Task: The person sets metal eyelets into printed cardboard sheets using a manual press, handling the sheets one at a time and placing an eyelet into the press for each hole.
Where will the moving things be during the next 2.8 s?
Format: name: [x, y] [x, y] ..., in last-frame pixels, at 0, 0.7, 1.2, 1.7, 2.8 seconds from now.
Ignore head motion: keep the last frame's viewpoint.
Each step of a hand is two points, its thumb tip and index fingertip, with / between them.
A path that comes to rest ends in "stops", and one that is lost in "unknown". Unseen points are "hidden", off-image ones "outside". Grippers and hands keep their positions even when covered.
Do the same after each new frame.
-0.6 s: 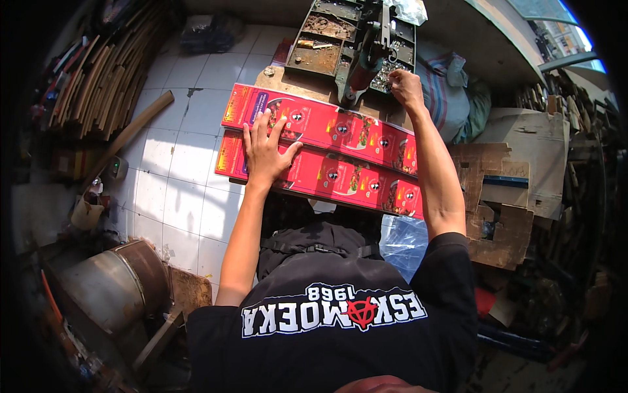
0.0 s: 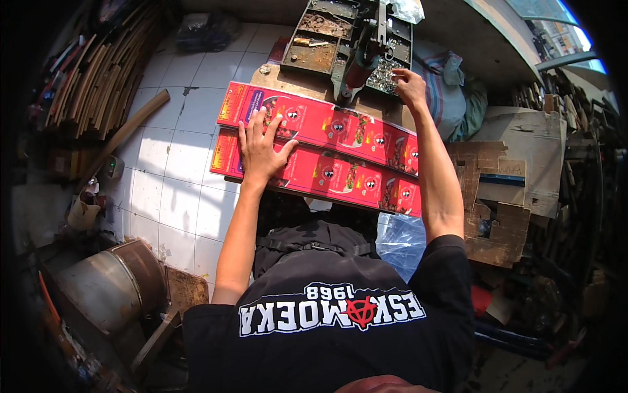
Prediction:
small metal eyelet: [394, 77] [349, 91] [347, 91] hidden hidden
right hand: [395, 76]/[392, 70] [352, 92]/[356, 91] [352, 98]/[353, 92] [423, 193]/[432, 190] [425, 197]/[431, 195]

